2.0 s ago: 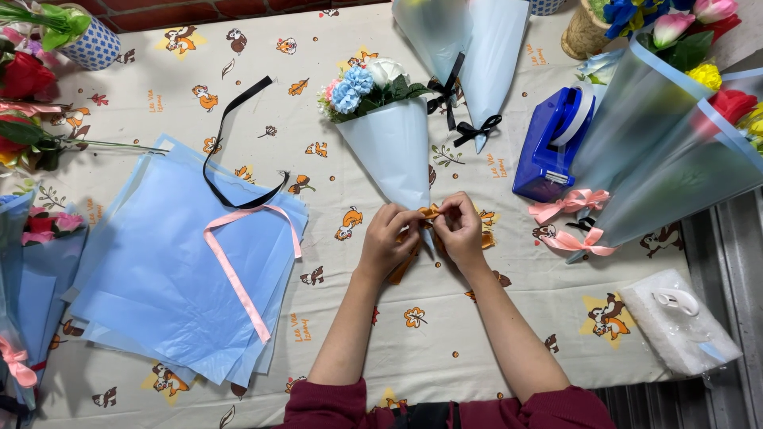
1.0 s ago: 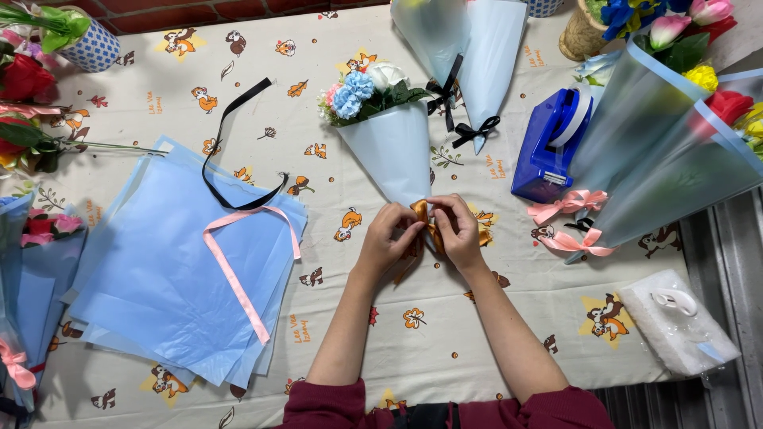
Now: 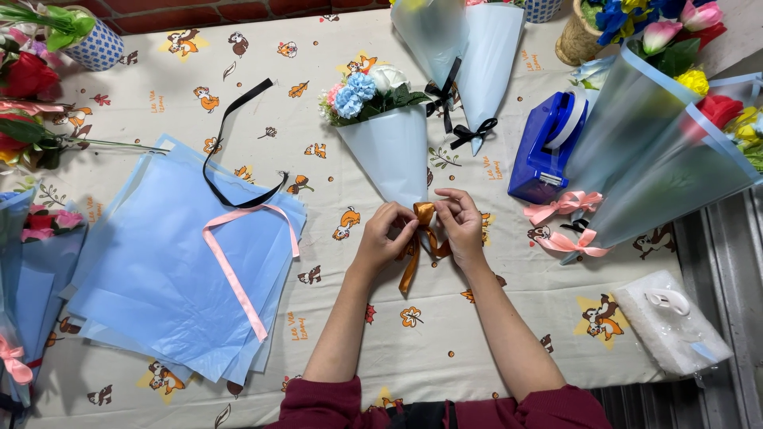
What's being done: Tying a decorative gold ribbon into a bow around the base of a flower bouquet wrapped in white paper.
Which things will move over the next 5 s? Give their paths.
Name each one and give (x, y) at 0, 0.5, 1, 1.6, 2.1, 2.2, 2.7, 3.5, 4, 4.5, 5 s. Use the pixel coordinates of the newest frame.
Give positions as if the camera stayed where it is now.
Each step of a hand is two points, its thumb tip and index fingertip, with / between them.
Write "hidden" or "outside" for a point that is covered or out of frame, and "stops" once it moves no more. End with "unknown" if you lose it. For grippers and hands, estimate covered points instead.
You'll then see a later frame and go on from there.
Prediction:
blue and white flower bouquet in pale wrap: (387, 144) (389, 146) (385, 150) (387, 146) (390, 146) (389, 145) (391, 144) (394, 144) (386, 157) (392, 146) (391, 160)
gold satin ribbon: (422, 219) (422, 225) (417, 231) (422, 225) (425, 223) (426, 222) (426, 219) (435, 222) (406, 242) (432, 227) (453, 229)
left hand: (416, 219)/(416, 219) (409, 218)/(412, 205) (408, 247)/(400, 236) (402, 229)/(398, 224) (400, 228)/(394, 222) (400, 228)/(394, 221) (395, 223)/(390, 214) (409, 234)/(406, 230) (370, 233)/(368, 229) (362, 207)/(363, 205) (363, 159)/(355, 136)
right hand: (437, 203)/(438, 193) (455, 199)/(449, 191) (414, 224)/(426, 195) (443, 208)/(449, 196) (449, 204)/(458, 191) (452, 203)/(461, 190) (456, 199)/(462, 186) (454, 231)/(469, 215) (437, 242)/(448, 239) (438, 234)/(444, 226) (460, 230)/(462, 227)

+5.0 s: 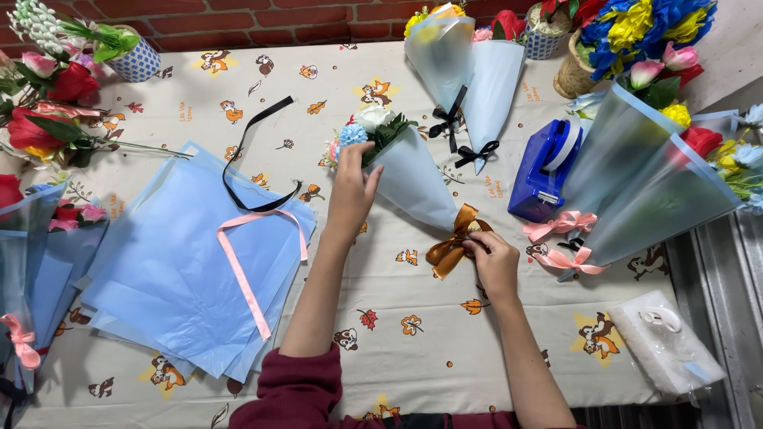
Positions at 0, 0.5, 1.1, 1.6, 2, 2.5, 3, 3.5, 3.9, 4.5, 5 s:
blue and white flower bouquet in pale wrap: (403, 170) (406, 174) (398, 175) (395, 177) (395, 176) (397, 176) (392, 179) (389, 187) (390, 170) (386, 163) (385, 162)
gold satin ribbon: (458, 240) (464, 237) (465, 233) (465, 233) (465, 232) (465, 232) (463, 236) (448, 253) (420, 246) (410, 240) (412, 239)
left hand: (379, 167)/(373, 146) (387, 166)/(383, 164) (371, 148)/(368, 144) (349, 186)/(346, 180) (351, 189)/(348, 187) (349, 180)/(348, 185) (340, 190)/(340, 189) (362, 211)/(363, 208) (380, 210)/(370, 194) (400, 250)/(395, 242) (397, 243)/(396, 243)
right hand: (465, 241)/(467, 238) (472, 234)/(472, 235) (477, 228)/(474, 226) (476, 228)/(475, 225) (475, 227)/(475, 224) (476, 227)/(475, 224) (470, 233)/(471, 228) (451, 264)/(455, 257) (423, 251)/(431, 247) (422, 228)/(434, 205) (430, 220)/(442, 203)

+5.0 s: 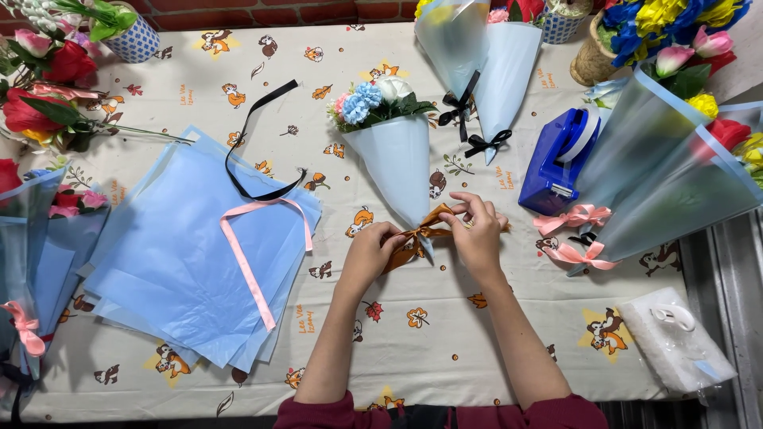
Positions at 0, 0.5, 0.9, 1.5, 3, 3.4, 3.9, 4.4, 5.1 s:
gold satin ribbon: (418, 234) (424, 232) (423, 233) (423, 226) (419, 224) (422, 220) (419, 222) (415, 223) (442, 234)
left hand: (404, 238)/(403, 237) (394, 236)/(394, 226) (386, 229)/(391, 218) (386, 224)/(381, 212) (406, 240)/(407, 225) (405, 243)/(411, 224) (403, 243)/(410, 222) (399, 241)/(403, 218) (339, 166)/(339, 151)
right hand: (438, 214)/(451, 197) (453, 213)/(465, 192) (434, 242)/(442, 242) (433, 241)/(443, 250) (429, 223)/(434, 227) (433, 219)/(433, 225) (418, 230)/(431, 226) (418, 229)/(428, 221) (448, 241)/(449, 232)

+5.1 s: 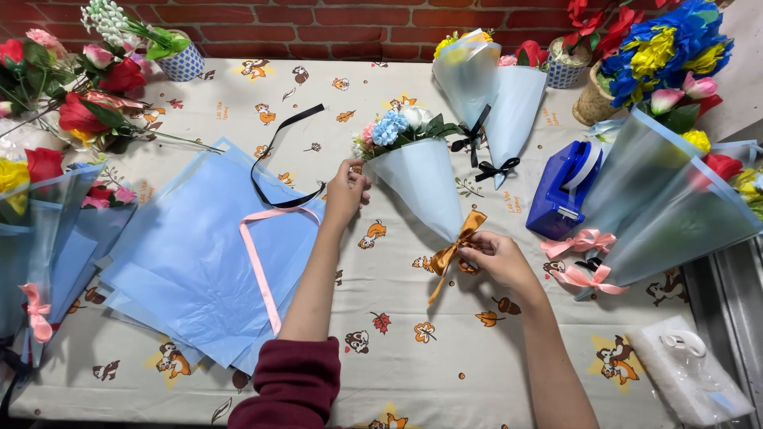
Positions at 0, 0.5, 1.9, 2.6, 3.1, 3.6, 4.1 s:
blue and white flower bouquet in pale wrap: (418, 176) (419, 173) (405, 176) (404, 172) (408, 172) (405, 169) (406, 157)
gold satin ribbon: (457, 245) (455, 244) (421, 252) (420, 248) (424, 248) (427, 243) (430, 230)
left hand: (361, 178)/(362, 165) (366, 164)/(368, 161) (413, 231)/(412, 235) (412, 264)/(408, 250) (404, 244)/(403, 240) (405, 247)/(398, 255) (401, 236)/(396, 236)
right hand: (462, 251)/(462, 245) (458, 255)/(460, 246) (446, 239)/(442, 259) (426, 238)/(446, 221) (444, 235)/(448, 229) (453, 236)/(457, 204) (464, 235)/(480, 202)

